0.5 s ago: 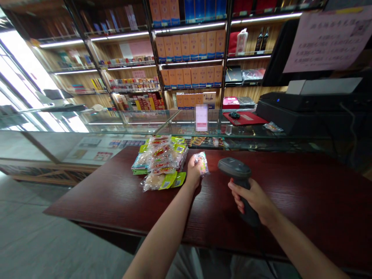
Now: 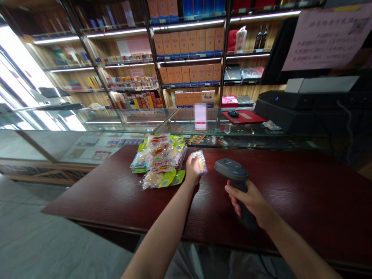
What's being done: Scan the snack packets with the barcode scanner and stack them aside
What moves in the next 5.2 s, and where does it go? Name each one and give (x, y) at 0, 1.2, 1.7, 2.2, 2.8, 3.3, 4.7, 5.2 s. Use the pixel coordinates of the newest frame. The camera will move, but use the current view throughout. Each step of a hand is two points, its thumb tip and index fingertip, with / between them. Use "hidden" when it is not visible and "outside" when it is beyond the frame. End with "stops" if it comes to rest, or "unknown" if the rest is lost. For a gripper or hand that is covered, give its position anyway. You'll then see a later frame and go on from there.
dark gray barcode scanner: (239, 186) (237, 190) (223, 178) (228, 180) (249, 183) (268, 176) (271, 173) (262, 182)
small clear snack packet: (200, 162) (200, 163) (199, 161) (200, 162) (202, 163) (211, 161) (235, 146) (235, 148)
right hand: (224, 185)/(229, 188) (221, 189)/(227, 192) (208, 178)/(216, 179) (212, 178)/(219, 180) (236, 179)/(234, 179) (262, 172)/(254, 170) (268, 168)/(260, 166) (258, 180)/(248, 177)

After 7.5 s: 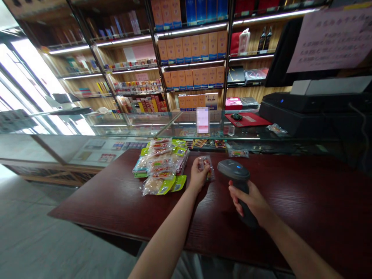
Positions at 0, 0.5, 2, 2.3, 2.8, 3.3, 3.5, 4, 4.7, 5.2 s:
dark gray barcode scanner: (241, 187) (245, 189) (272, 171) (271, 171) (255, 182) (252, 189) (253, 190) (252, 187) (250, 184) (253, 185)
small clear snack packet: (206, 167) (206, 168) (241, 156) stops
small clear snack packet: hidden hidden hidden hidden hidden hidden hidden (165, 157) (205, 161) (205, 160)
left hand: (211, 167)/(205, 161) (210, 166)/(204, 163) (237, 159)/(234, 152) (236, 157)/(232, 150) (219, 160)/(218, 156) (161, 168)/(166, 162) (160, 171)/(166, 162) (168, 164)/(171, 159) (209, 167)/(206, 161) (210, 167)/(206, 161)
right hand: (228, 186)/(230, 185) (232, 186)/(234, 188) (262, 163)/(262, 166) (261, 164)/(261, 166) (247, 180)/(244, 179) (246, 189)/(240, 187) (246, 188)/(240, 186) (246, 186)/(240, 184) (241, 185)/(238, 184) (242, 186)/(240, 185)

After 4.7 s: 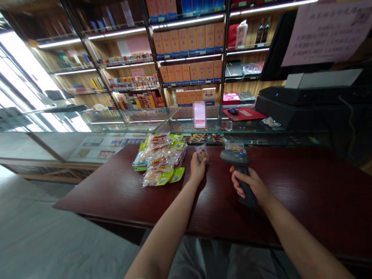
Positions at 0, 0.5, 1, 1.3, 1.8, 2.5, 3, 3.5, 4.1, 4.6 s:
dark gray barcode scanner: (242, 172) (244, 173) (244, 173) (243, 174) (241, 174) (241, 175) (241, 174) (247, 170) (267, 159) (265, 160)
small clear snack packet: (202, 154) (202, 153) (203, 156) (205, 157) (204, 160) (207, 159) (213, 162) (211, 159) (228, 157) (237, 149)
left hand: (206, 160)/(203, 154) (206, 160)/(203, 154) (207, 159)/(199, 149) (207, 156)/(200, 151) (207, 156)/(200, 153) (208, 160)/(204, 154) (217, 162)/(211, 157) (213, 158)/(205, 156) (226, 159)/(222, 154) (233, 154)/(229, 148)
right hand: (233, 173)/(231, 173) (234, 173)/(233, 173) (233, 173)/(233, 174) (233, 174)/(232, 173) (232, 173)/(231, 172) (230, 173)/(232, 175) (230, 171)/(232, 174) (238, 165)/(238, 167) (262, 155)/(256, 153) (260, 155)/(254, 153)

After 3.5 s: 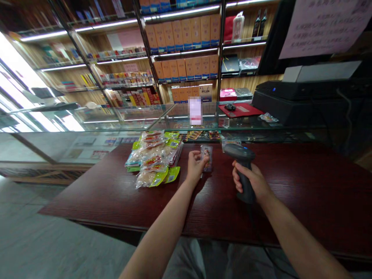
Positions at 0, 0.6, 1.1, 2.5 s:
dark gray barcode scanner: (244, 168) (265, 157) (263, 157) (242, 174)
small clear snack packet: (206, 158) (225, 154) (233, 147) (229, 148)
left hand: (209, 157)/(201, 154) (223, 157)/(218, 152) (230, 151)/(226, 145) (151, 170)/(155, 154)
right hand: (234, 164)/(234, 165) (259, 153)/(253, 150) (257, 153)/(251, 150) (234, 176)/(229, 169)

